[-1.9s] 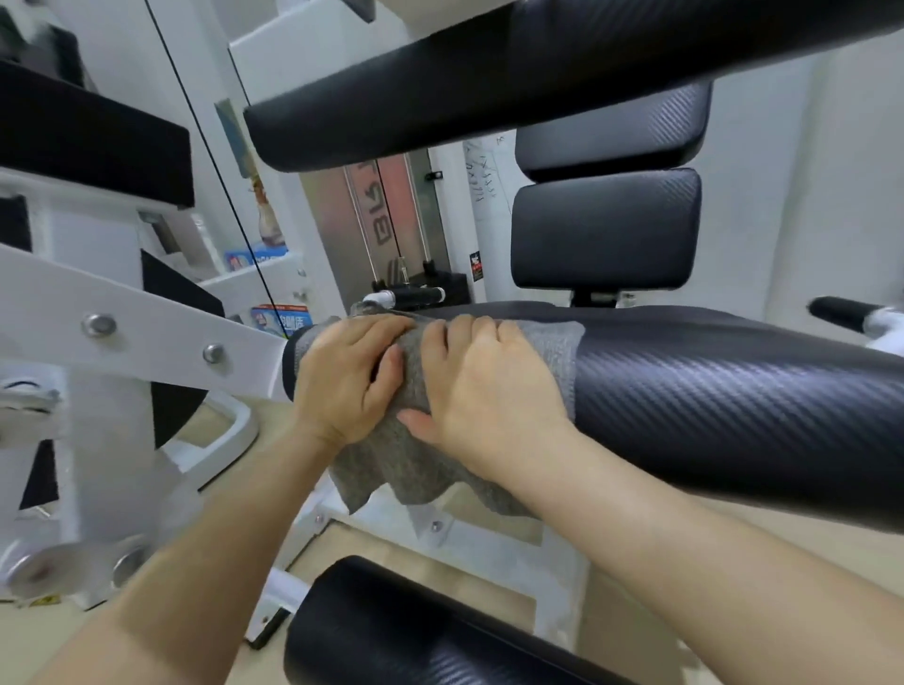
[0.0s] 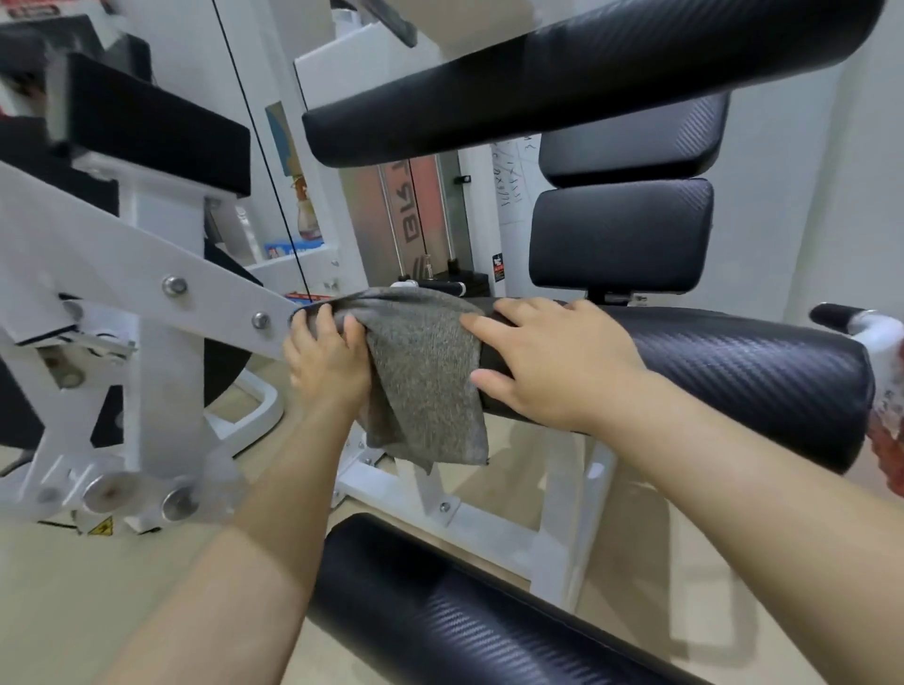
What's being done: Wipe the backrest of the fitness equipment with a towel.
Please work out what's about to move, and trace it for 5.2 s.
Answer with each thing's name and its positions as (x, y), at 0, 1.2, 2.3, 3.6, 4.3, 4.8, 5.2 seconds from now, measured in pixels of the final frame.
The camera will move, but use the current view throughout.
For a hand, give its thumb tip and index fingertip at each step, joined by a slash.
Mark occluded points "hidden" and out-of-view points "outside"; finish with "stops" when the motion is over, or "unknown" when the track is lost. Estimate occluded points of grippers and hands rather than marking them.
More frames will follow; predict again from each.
gray towel: (421, 370) (544, 399) (839, 471) (696, 400) (428, 345) (557, 357) (711, 370)
left hand: (343, 318)/(324, 304) (505, 383)/(540, 368) (715, 450)/(742, 440) (651, 302)/(634, 314) (405, 289)/(400, 306) unknown
right hand: (471, 364)/(461, 304) (655, 469)/(644, 478) outside (652, 272)/(654, 309) (401, 302)/(410, 298) unknown

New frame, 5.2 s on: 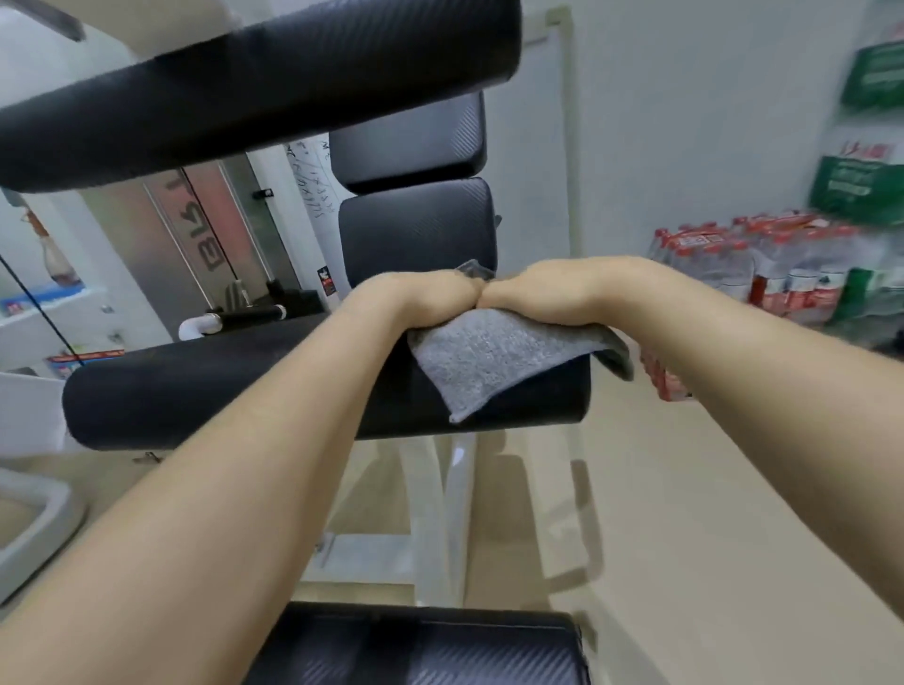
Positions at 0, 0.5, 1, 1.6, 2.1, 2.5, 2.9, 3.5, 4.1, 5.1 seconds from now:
gray towel: (494, 346) (537, 365) (362, 367) (397, 361) (213, 383) (356, 369) (488, 357) (494, 320) (489, 289) (474, 302)
left hand: (477, 270)/(469, 295) (544, 303)/(521, 301) (251, 365)/(247, 332) (322, 402)/(310, 333) (125, 368)/(156, 343) (337, 311)/(361, 328) (516, 296)/(521, 310) (500, 303)/(480, 300) (490, 288)/(470, 300) (477, 282)/(454, 291)

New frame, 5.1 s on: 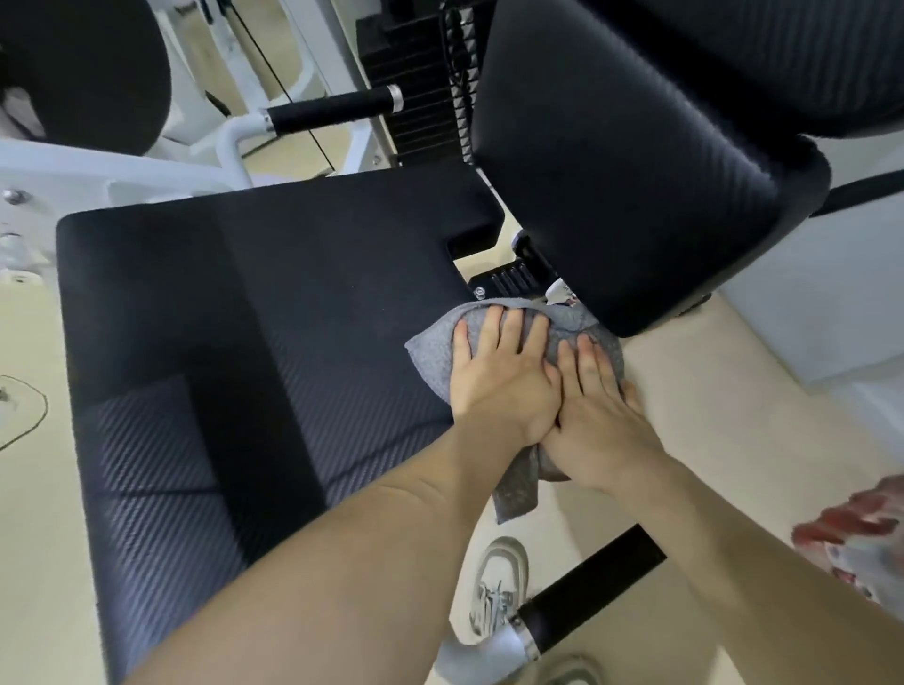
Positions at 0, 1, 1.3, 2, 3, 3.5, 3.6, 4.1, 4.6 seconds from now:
gray towel: (516, 367) (387, 378) (362, 335) (292, 245) (364, 255) (411, 190) (416, 194) (408, 196) (291, 235)
left hand: (549, 350)/(539, 308) (366, 385)/(329, 356) (339, 322)/(297, 296) (257, 233)/(224, 223) (361, 246)/(326, 233) (431, 153)/(427, 163) (445, 169)/(437, 157) (409, 161)/(400, 151) (268, 240)/(233, 218)
right hand: (534, 396)/(570, 333) (396, 415)/(363, 359) (370, 358)/(332, 296) (299, 277)/(264, 215) (386, 285)/(364, 220) (437, 210)/(444, 159) (450, 219)/(468, 170) (431, 201)/(434, 165) (297, 245)/(276, 203)

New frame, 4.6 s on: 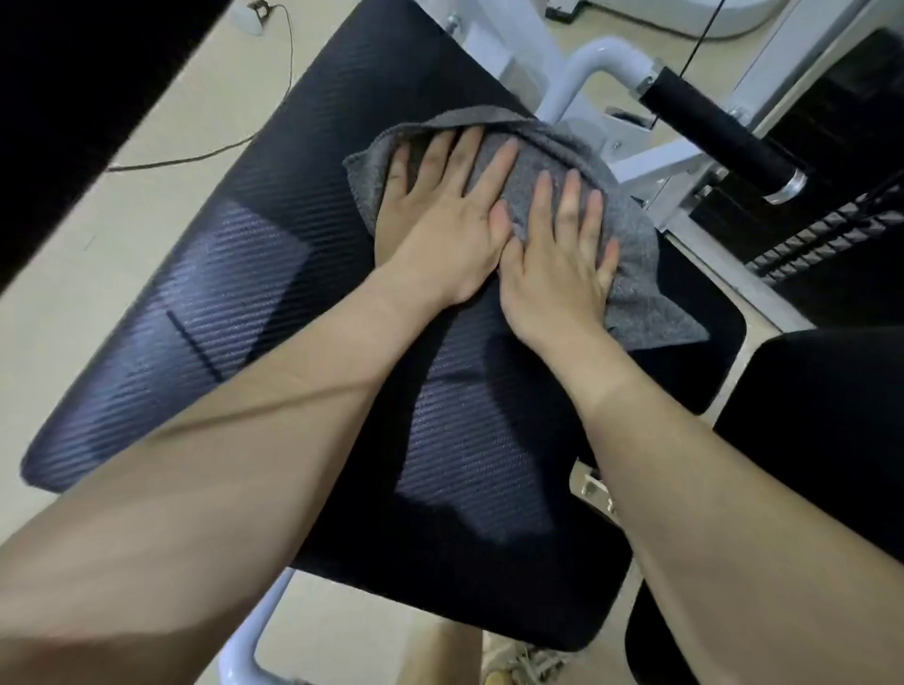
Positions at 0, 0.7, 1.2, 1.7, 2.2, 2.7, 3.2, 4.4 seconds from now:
gray towel: (523, 219) (512, 539) (536, 536) (556, 533) (535, 539) (586, 384) (548, 490) (604, 645)
left hand: (499, 206)/(501, 147) (508, 567)/(525, 496) unknown
right hand: (515, 235)/(549, 174) (501, 605)/(568, 546) unknown

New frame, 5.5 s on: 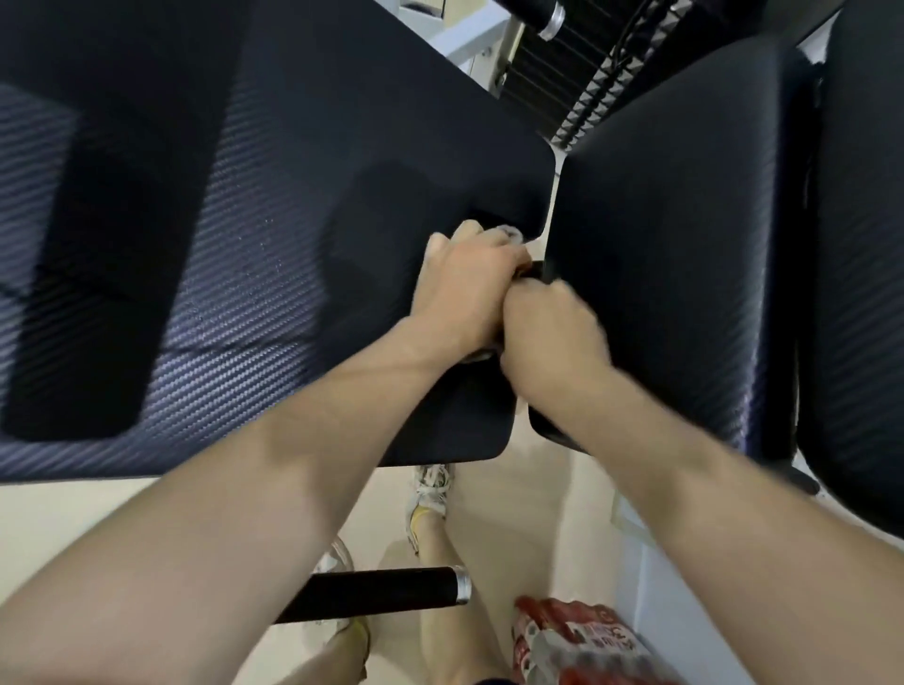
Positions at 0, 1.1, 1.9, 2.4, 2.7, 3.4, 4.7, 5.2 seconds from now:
gray towel: (508, 240) (512, 415) (426, 443) (486, 416) (418, 442) (405, 423) (130, 442) (213, 445)
left hand: (506, 287)/(518, 275) (514, 445)/(526, 411) (371, 487)/(412, 456) (444, 474)/(484, 439) (355, 494)/(402, 453) (357, 471)/(405, 426) outside/(92, 491) (165, 469)/(240, 448)
right hand: (512, 317)/(516, 289) (497, 432)/(488, 431) (431, 461)/(417, 437) (506, 437)/(471, 415) (422, 449)/(378, 431) (420, 440)/(393, 417) (125, 445)/(180, 448) (211, 458)/(227, 431)

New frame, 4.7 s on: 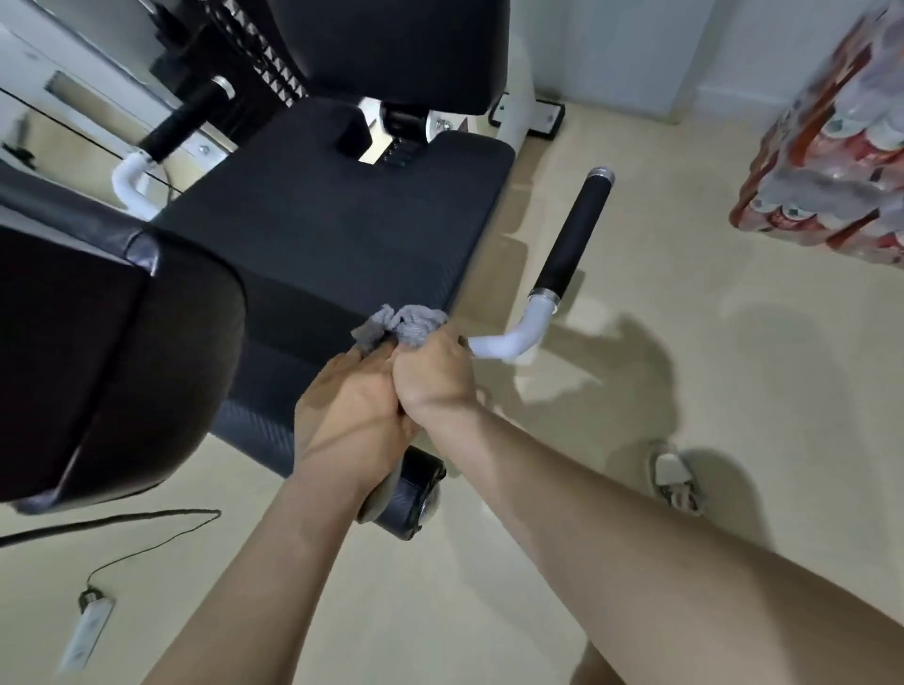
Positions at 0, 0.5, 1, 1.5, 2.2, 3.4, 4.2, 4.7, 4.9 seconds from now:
gray towel: (403, 328) (425, 297) (401, 359) (431, 323) (413, 407) outside hidden hidden hidden
left hand: (423, 381)/(420, 340) (421, 305)/(430, 279) (391, 392)/(411, 382) (432, 363)/(438, 361) (414, 455)/(428, 389) (314, 655)/(371, 661) unknown
right hand: (410, 345)/(434, 340) (435, 302)/(431, 310) (398, 409)/(395, 375) (394, 382)/(435, 343) (412, 457)/(403, 421) outside unknown

